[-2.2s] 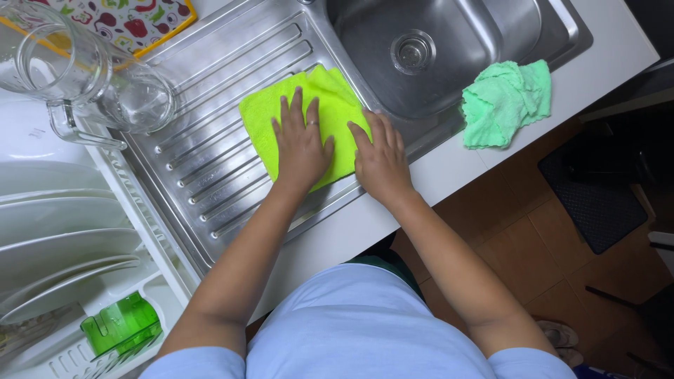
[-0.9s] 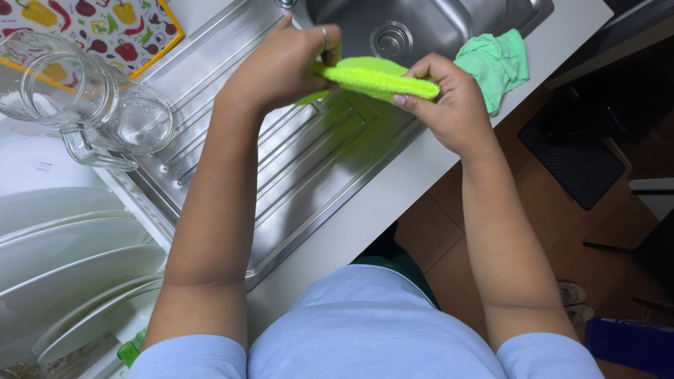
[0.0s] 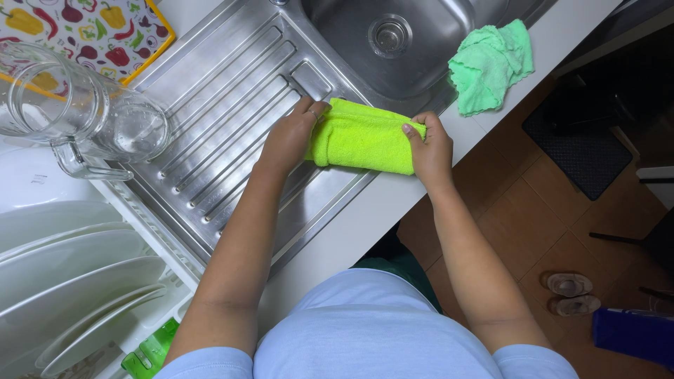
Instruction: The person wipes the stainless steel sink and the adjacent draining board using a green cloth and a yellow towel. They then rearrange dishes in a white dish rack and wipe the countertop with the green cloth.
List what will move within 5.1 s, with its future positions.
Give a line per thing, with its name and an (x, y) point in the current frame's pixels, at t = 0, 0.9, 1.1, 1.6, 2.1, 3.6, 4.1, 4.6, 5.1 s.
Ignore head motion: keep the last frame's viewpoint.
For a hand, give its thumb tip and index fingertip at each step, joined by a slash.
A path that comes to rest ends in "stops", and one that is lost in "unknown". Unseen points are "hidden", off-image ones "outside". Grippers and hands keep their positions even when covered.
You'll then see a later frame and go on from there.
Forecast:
yellow towel: (365, 138) (328, 78) (308, 51) (286, 13) (295, 32) (423, 119) (447, 143) (463, 172) (536, 98)
mint green cloth: (490, 65) (490, 65) (490, 65) (490, 65) (490, 65) (490, 65) (491, 75) (345, 129) (350, 118)
left hand: (316, 124)/(329, 105) (327, 88)/(319, 55) (307, 59)/(298, 28) (280, 14)/outside (295, 36)/(283, 7) (419, 124)/(421, 80) (443, 138)/(447, 120) (459, 154)/(462, 139) (534, 92)/(539, 78)
right hand: (406, 126)/(414, 124) (338, 109)/(330, 77) (319, 81)/(310, 50) (290, 34)/(282, 2) (303, 61)/(293, 28) (480, 113)/(505, 77) (511, 83)/(527, 62) (401, 126)/(388, 97) (542, 103)/(529, 87)

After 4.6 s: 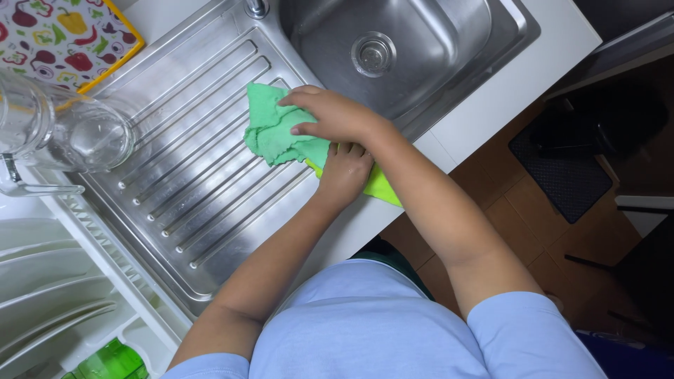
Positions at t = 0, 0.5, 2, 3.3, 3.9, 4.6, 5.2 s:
yellow towel: (371, 181) (429, 113) (469, 53) (474, 72) (472, 70) (473, 61) (485, 56)
mint green cloth: (280, 128) (290, 110) stops
left hand: (367, 162)/(371, 147) (412, 107)/(412, 93) (468, 82)/(445, 79) (438, 111)/(422, 109) (430, 113)/(421, 100) (432, 113)/(421, 105) (423, 122)/(422, 101)
right hand: (299, 131)/(284, 101) (445, 118)/(435, 100) outside/(557, 2) outside (562, 14)/(572, 2) outside outside

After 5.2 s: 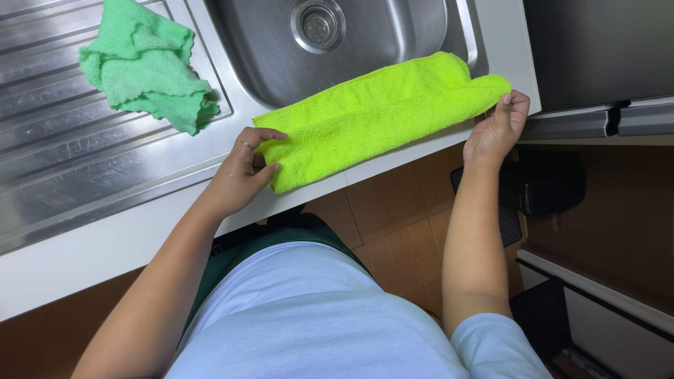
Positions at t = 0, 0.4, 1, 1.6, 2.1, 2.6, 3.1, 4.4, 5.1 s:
yellow towel: (374, 121) (367, 125) (366, 128) (359, 138) (362, 143) (359, 135) (367, 135) (352, 138) (352, 144)
left hand: (277, 167)/(283, 144) (263, 157)/(265, 136) (258, 153)/(256, 122) (268, 184)/(263, 142) (264, 167)/(260, 155) (266, 169)/(253, 144) (258, 162)/(248, 153) (360, 184)/(346, 126) (355, 192)/(336, 132)
right hand: (508, 95)/(504, 97) (498, 88)/(497, 91) (481, 80)/(485, 81) (459, 89)/(474, 85) (463, 84)/(467, 74) (452, 90)/(465, 70) (477, 84)/(479, 82) (353, 150)/(359, 103) (336, 159)/(345, 116)

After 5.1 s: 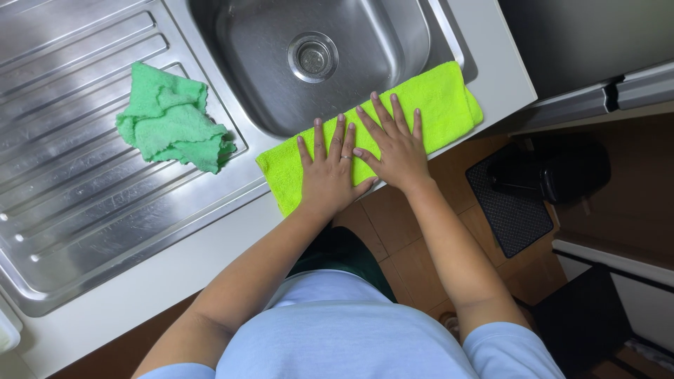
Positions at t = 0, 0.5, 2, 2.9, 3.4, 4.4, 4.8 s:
yellow towel: (366, 135) (365, 133) (338, 139) (337, 136) (352, 134) (429, 106) (429, 106)
mint green cloth: (172, 119) (172, 119) (172, 119) (172, 119) (172, 119) (213, 72) (196, 77)
left hand: (374, 180)/(350, 125) (385, 181)/(361, 123) (468, 126)/(474, 86) (470, 124)/(476, 81) (474, 131)/(479, 85) (187, 123)/(159, 75) (155, 73)/(151, 65)
right hand: (353, 150)/(357, 110) (413, 115)/(428, 79) (484, 128)/(487, 123) (497, 120)/(499, 120) (501, 124)/(513, 105) (192, 111)/(179, 69) (180, 90)/(164, 62)

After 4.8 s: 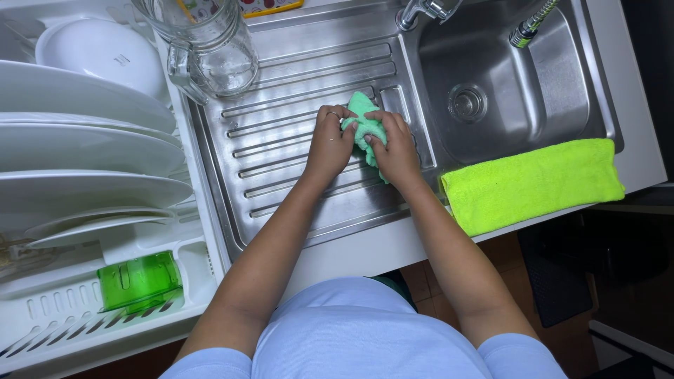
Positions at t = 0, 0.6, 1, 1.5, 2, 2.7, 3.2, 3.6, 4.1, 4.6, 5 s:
mint green cloth: (365, 128) (344, 108) (362, 62) (340, 33) (283, 66) (236, 122) (310, 118) (332, 125) (355, 120) (341, 131) (307, 140)
left hand: (354, 123)/(351, 116) (333, 99)/(330, 83) (349, 88)/(351, 50) (335, 65)/(316, 31) (298, 103)/(271, 75) (234, 133)/(206, 95) (298, 128)/(296, 101) (325, 114)/(321, 102) (343, 126)/(330, 89) (295, 154)/(293, 130) (51, 187)/(51, 173)
right hand: (368, 139)/(368, 117) (347, 111)/(358, 67) (351, 73)/(372, 34) (324, 40)/outside (285, 84)/(274, 48) (263, 153)/(241, 111) (324, 136)/(328, 116) (339, 141)/(348, 111) (358, 141)/(376, 104) (329, 157)/(341, 130) (206, 169)/(202, 147)

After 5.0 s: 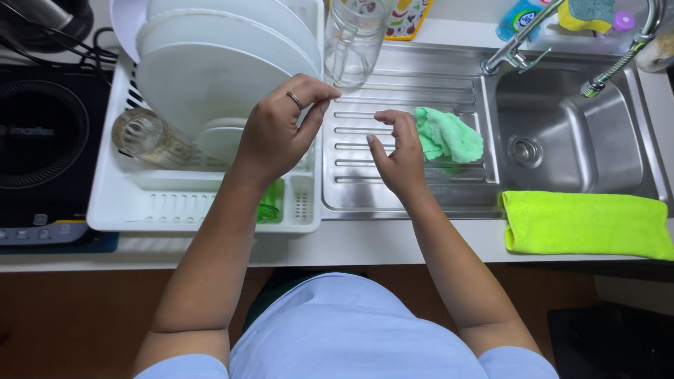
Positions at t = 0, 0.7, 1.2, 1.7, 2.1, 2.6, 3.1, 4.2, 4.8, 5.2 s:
large white plate: (211, 93) (225, 88) (229, 92) (217, 61) outside outside outside (255, 26) (230, 14) (229, 40)
pair of white plates: (221, 37) (221, 37) (221, 37) (221, 37) (221, 37) (221, 37) (257, 74) (245, 86) (242, 88) (246, 95)
left hand: (324, 105)/(334, 94) (129, 68)/(109, 47) (137, 74)/(130, 67) (88, 30)/(74, 19) outside outside (192, 55)/(172, 24) (173, 58)/(150, 40) (173, 64)/(102, 8) (160, 86)/(111, 17)
right hand: (371, 138)/(378, 118) (302, 112)/(308, 102) (308, 116)/(308, 109) (317, 90)/(319, 82) (324, 13)/(328, 11) outside outside (328, 62)/(331, 61) (314, 46)/(316, 43) (314, 71)/(315, 66)

